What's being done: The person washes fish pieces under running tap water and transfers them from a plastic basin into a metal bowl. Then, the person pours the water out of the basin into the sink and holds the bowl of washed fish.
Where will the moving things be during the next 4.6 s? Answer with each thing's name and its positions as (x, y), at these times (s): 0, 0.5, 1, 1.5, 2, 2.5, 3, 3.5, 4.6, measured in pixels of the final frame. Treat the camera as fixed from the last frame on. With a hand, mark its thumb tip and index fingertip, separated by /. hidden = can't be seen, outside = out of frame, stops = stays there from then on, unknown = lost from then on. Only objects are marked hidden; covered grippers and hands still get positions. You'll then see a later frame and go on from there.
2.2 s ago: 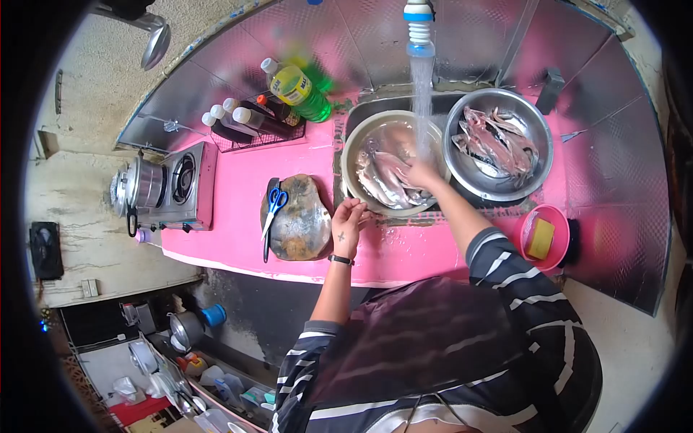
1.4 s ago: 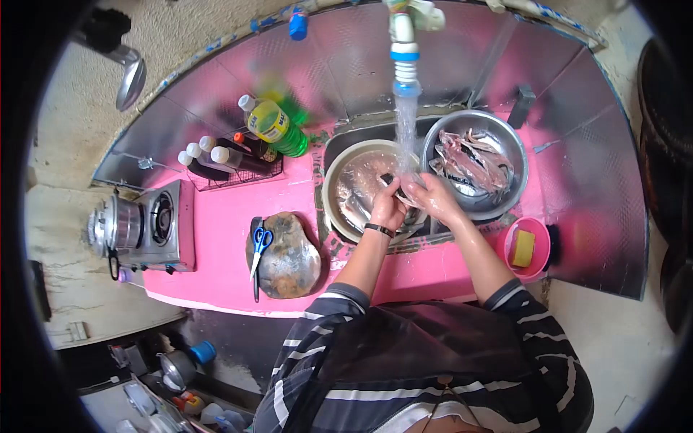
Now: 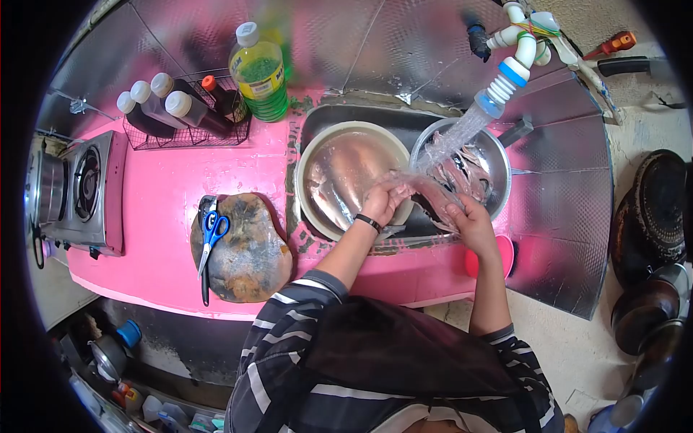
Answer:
split raw fish: (430, 196) (432, 193) (461, 175) (461, 175) (461, 175) (461, 175) (461, 175) hidden hidden
split raw fish: hidden hidden hidden (344, 194) (394, 197) (417, 198) (417, 197) (472, 169) (476, 169)
left hand: (396, 182)/(402, 174) (399, 189)/(399, 173) (362, 199)/(360, 199) (326, 189)/(322, 183) (387, 179)/(396, 181) (397, 166)/(405, 164) (397, 172)/(401, 165) (381, 186)/(387, 188) (333, 196)/(333, 181)
right hand: (449, 207)/(447, 198) (453, 206)/(451, 197) (465, 179)/(472, 170) (352, 198)/(349, 180) (399, 186)/(393, 179) (429, 204)/(421, 197) (428, 198)/(420, 193) (487, 166)/(501, 158) (363, 196)/(362, 194)

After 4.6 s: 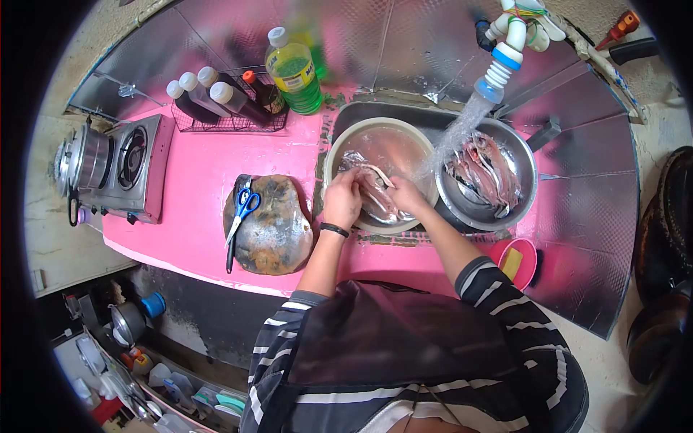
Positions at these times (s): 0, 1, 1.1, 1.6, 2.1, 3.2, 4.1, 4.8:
split raw fish: (375, 192) (436, 195) (436, 197) (488, 174) (483, 170) stops
split raw fish: hidden hidden hidden hidden hidden (409, 188) (390, 181) (421, 194)
left hand: (355, 182)/(356, 168) (413, 162)/(422, 160) (418, 167)/(422, 165) (436, 156)/(446, 162) (347, 166)/(356, 171) (396, 176)/(402, 187) (394, 182)/(400, 184) (420, 201)/(415, 197)
right hand: (388, 187)/(388, 186) (450, 185)/(443, 189) (450, 188)/(444, 191) (510, 171)/(506, 171) (390, 203)/(391, 182) (427, 182)/(418, 173) (416, 186)/(412, 178) (438, 188)/(437, 179)

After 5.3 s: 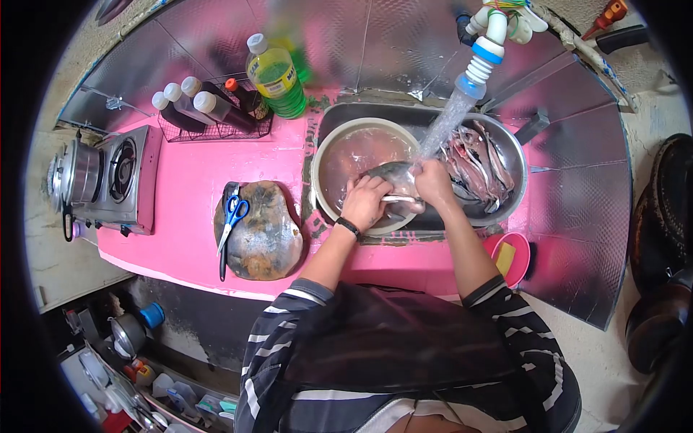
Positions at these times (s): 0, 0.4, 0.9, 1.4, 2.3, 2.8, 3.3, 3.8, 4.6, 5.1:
split raw fish: (392, 184) (386, 185) (381, 200) (381, 201) (397, 164) (415, 179) (436, 186) (497, 151) (491, 150) (491, 150)
split raw fish: hidden hidden hidden hidden hidden hidden hidden hidden (384, 183) (397, 178)
left hand: (384, 200)/(388, 192) (372, 201)/(376, 194) (372, 197)/(361, 194) (379, 182)/(356, 173) (397, 161)/(406, 165) (403, 166)/(412, 160) (402, 165)/(410, 162) (402, 165)/(392, 156) (388, 195)/(360, 162) (397, 183)/(370, 152)
right hand: (416, 172)/(418, 167) (405, 171)/(402, 169) (386, 187)/(385, 181) (387, 182)/(391, 177) (399, 201)/(400, 186) (424, 185)/(424, 178) (454, 191)/(454, 180) (518, 168)/(524, 162) (389, 202)/(395, 186) (402, 194)/(401, 179)

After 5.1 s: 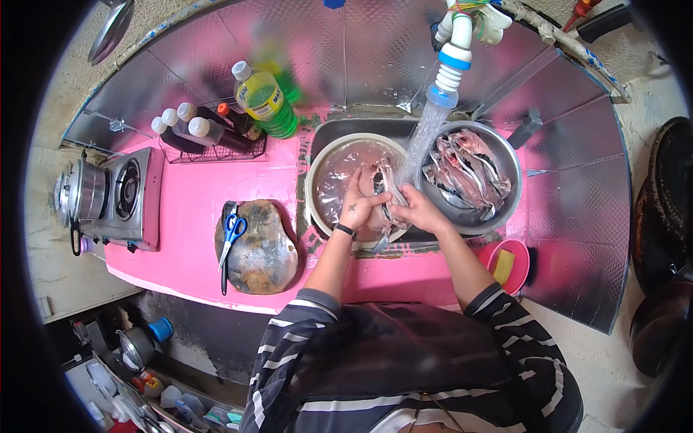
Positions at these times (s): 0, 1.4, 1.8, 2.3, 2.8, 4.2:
split raw fish: (388, 192) (389, 191) (392, 185) (412, 185) (428, 194) (456, 187)
split raw fish: hidden (358, 207) hidden hidden hidden (379, 191)
left hand: (387, 196)/(360, 167) (365, 206)/(354, 187) (370, 201)/(356, 189) (392, 172)/(399, 167) (395, 175)/(405, 171) (384, 192)/(383, 185)
right hand: (392, 208)/(392, 192) (399, 195)/(398, 187) (404, 183)/(396, 180) (429, 184)/(418, 175) (442, 193)/(432, 190) (387, 201)/(385, 197)

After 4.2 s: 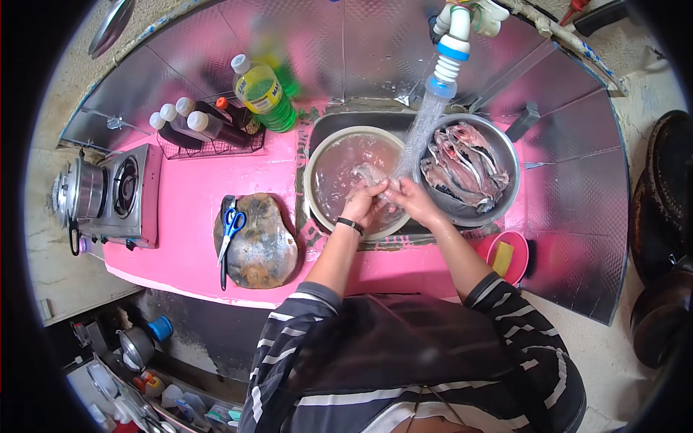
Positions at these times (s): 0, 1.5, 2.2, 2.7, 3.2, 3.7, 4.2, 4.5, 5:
split raw fish: (378, 184) (459, 190) (451, 187) (451, 187) (451, 187) (451, 187) hidden hidden hidden
split raw fish: hidden hidden hidden hidden hidden (387, 187) (419, 171) (458, 172) (464, 170)
split raw fish: hidden hidden hidden hidden hidden (354, 180) (379, 173) (402, 183) (419, 192)
left hand: (383, 184)/(382, 177) (409, 167)/(417, 166) (374, 215)/(371, 207) (370, 191)/(363, 191) (360, 194)/(344, 189) (363, 192)/(359, 185) (387, 170)/(387, 165) (402, 165)/(403, 162) (386, 158)/(380, 151)
right hand: (386, 193)/(384, 189) (492, 206)/(494, 200) (386, 206)/(387, 185) (388, 192)/(389, 192) (379, 193)/(386, 173) (392, 184)/(386, 176) (427, 167)/(420, 159) (462, 182)/(478, 158) (418, 180)/(411, 178)

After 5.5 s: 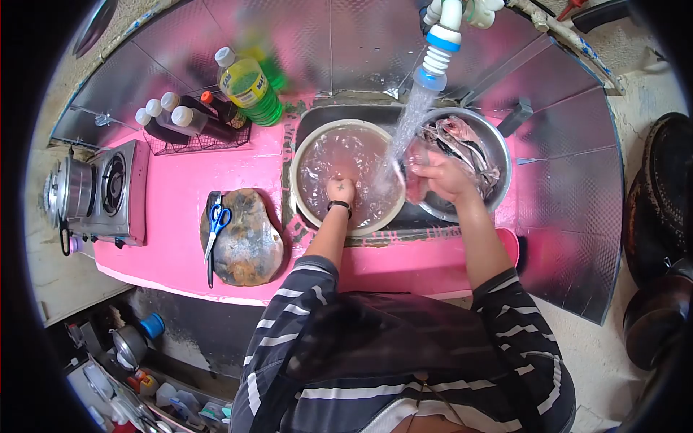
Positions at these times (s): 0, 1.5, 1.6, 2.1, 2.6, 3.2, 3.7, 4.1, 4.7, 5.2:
split raw fish: (416, 171) (462, 145) (462, 145) (462, 145) hidden hidden hidden hidden hidden hidden
split raw fish: hidden (371, 197) (367, 198) (392, 191) (437, 172) (446, 166) (446, 166) (446, 166) (446, 166) hidden
split raw fish: hidden hidden hidden hidden hidden hidden hidden (373, 178) (378, 182) (447, 152)
split raw fish: hidden hidden hidden hidden hidden hidden hidden (364, 205) (363, 204) (383, 193)
left hand: (349, 180)/(346, 182) (361, 164)/(394, 183) (362, 167)/(396, 188) (373, 163)/(394, 168) (399, 152)/(407, 144) (353, 191)/(345, 185) (357, 183)/(354, 192) (361, 179)/(365, 181) (361, 176)/(367, 172) (381, 170)/(384, 166)
right hand: (416, 174)/(404, 162) (386, 173)/(382, 181) (378, 176)/(378, 186) (396, 167)/(388, 157) (444, 164)/(436, 152) (423, 164)/(427, 152) (367, 183)/(376, 182) (367, 180)/(368, 176) (381, 178)/(379, 181) (459, 146)/(459, 144)

